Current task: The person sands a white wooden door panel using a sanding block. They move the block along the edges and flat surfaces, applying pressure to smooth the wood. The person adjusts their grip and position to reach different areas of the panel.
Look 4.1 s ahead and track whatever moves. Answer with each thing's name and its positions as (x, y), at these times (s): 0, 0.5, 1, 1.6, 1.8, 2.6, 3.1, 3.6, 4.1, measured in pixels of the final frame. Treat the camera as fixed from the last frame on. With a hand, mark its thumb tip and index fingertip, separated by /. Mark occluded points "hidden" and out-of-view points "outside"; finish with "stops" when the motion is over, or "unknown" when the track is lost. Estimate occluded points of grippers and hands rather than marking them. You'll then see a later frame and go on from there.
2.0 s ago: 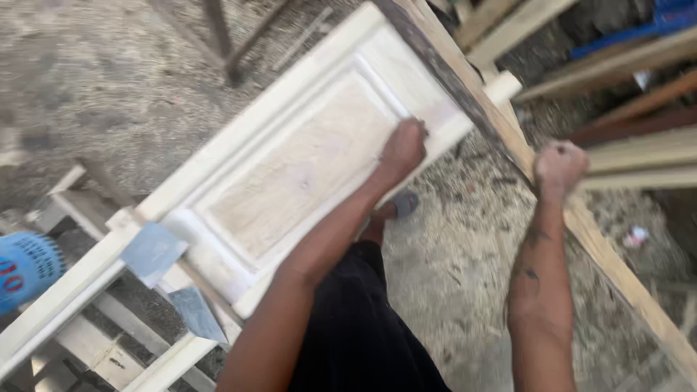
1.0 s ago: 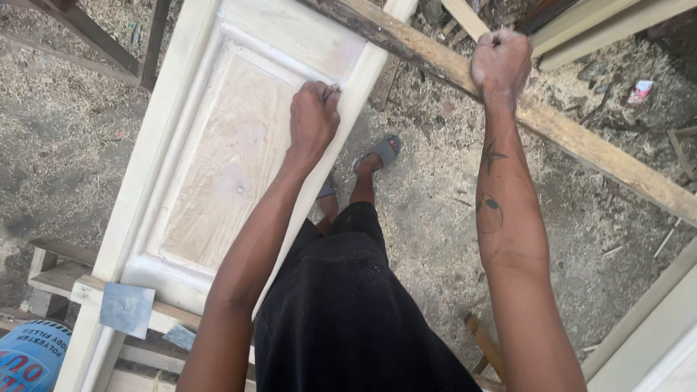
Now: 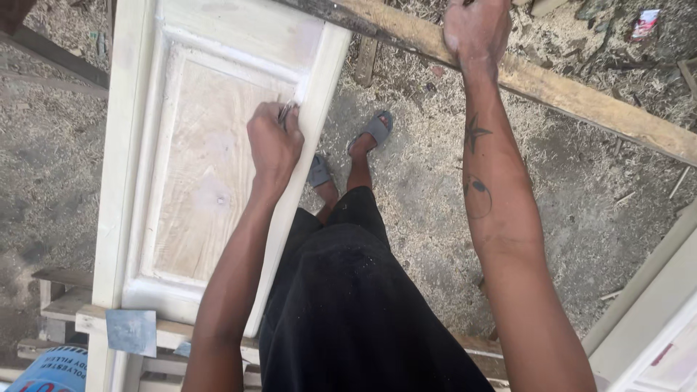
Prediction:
folded reddish sandpaper: (286, 112) (283, 81) (288, 76) (291, 80) (292, 76) (295, 87) (277, 138) (291, 76) (285, 74)
left hand: (292, 103)/(288, 107) (291, 80)/(285, 91) (292, 79)/(287, 87) (291, 87)/(289, 87) (289, 81)/(289, 80) (288, 93)/(290, 91) (277, 143)/(275, 140) (290, 84)/(287, 79) (291, 78)/(290, 77)

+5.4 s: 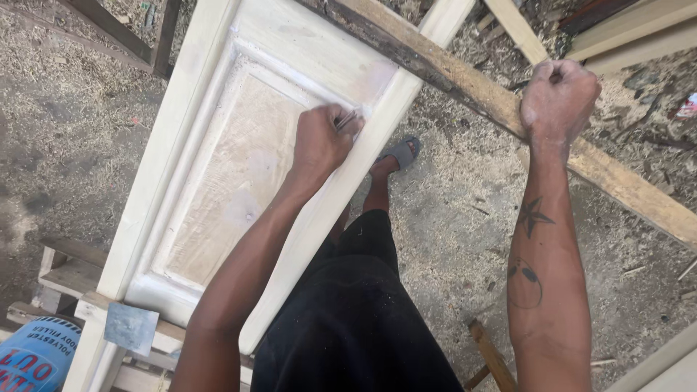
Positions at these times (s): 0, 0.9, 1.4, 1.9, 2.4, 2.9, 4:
folded reddish sandpaper: (347, 119) (353, 117) (347, 116) (342, 121) (346, 116) (345, 111) (339, 224)
left hand: (360, 118)/(351, 123) (362, 117)/(352, 128) (362, 120)/(351, 126) (356, 126)/(344, 133) (362, 113)/(348, 122) (355, 117)/(348, 121) (330, 203)/(338, 197)
right hand: (550, 71)/(539, 75) (550, 68)/(539, 76) (550, 68)/(538, 80) (550, 67)/(540, 75) (552, 61)/(542, 66) (552, 58)/(538, 70) (397, 188)/(378, 186)

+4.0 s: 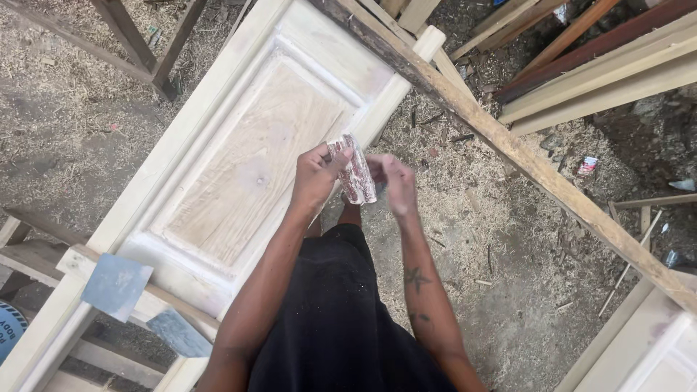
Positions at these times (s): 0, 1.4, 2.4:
folded reddish sandpaper: (353, 170) (339, 231) (331, 64)
left hand: (349, 149)/(353, 150) (323, 218)/(336, 216) (195, 65)/(204, 88)
right hand: (394, 154)/(377, 158) (351, 253)/(349, 213) (317, 94)/(317, 66)

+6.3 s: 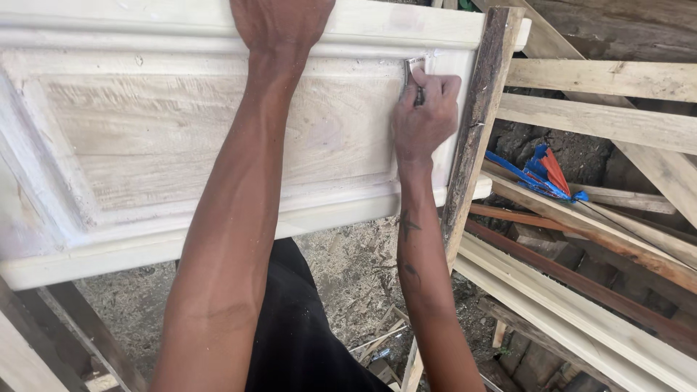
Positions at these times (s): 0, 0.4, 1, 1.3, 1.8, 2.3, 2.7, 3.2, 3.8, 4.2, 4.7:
folded reddish sandpaper: (415, 78) (417, 77) (408, 132) (413, 113) (410, 125) (418, 78) (416, 144) (413, 200) (426, 220) (425, 227) (420, 233)
right hand: (414, 87)/(415, 88) (414, 86)/(415, 86) (407, 117)/(408, 117) (411, 108)/(412, 107) (412, 116)/(415, 110) (417, 93)/(419, 82) (421, 131)/(426, 124) (445, 174)/(423, 164) (471, 206)/(434, 187) (437, 223)/(419, 209) (427, 237)/(431, 211)

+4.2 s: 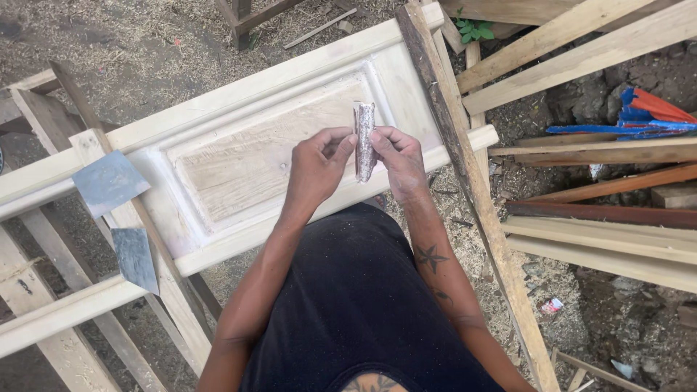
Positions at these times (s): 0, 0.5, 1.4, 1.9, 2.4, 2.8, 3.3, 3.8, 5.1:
folded reddish sandpaper: (365, 142) (371, 151) (348, 149) (367, 115) (371, 97) stops
left hand: (355, 139)/(351, 133) (367, 149)/(373, 150) (342, 137)/(346, 134) (366, 98)/(360, 109) (372, 89)/(364, 101) (370, 77)/(364, 86) (370, 78)/(366, 87) (371, 75)/(366, 84) (373, 83)/(370, 92)
right hand: (375, 136)/(365, 136) (372, 149)/(380, 137) (360, 169)/(362, 158) (363, 138)/(374, 117) (375, 119)/(381, 111) (378, 104)/(381, 98) (378, 105)/(381, 103) (380, 105)/(386, 104) (381, 108)/(385, 108)

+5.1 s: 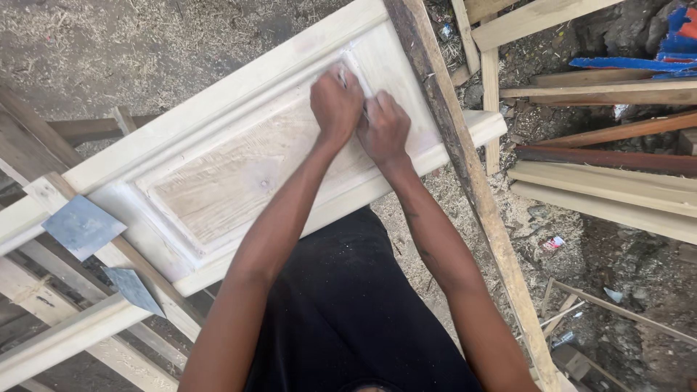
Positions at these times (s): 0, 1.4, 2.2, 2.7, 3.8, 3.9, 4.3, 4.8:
folded reddish sandpaper: (354, 93) (377, 137) (356, 110) (346, 104) (335, 69) (344, 86) (341, 76) (352, 90)
left hand: (352, 78)/(350, 88) (363, 106)/(362, 112) unknown
right hand: (364, 113)/(368, 113) (362, 141)/(373, 142) (348, 111)/(361, 110) (334, 98)/(348, 103) (323, 66)/(336, 68) (333, 81)/(344, 83) (336, 73)/(339, 73) (339, 84)/(349, 84)

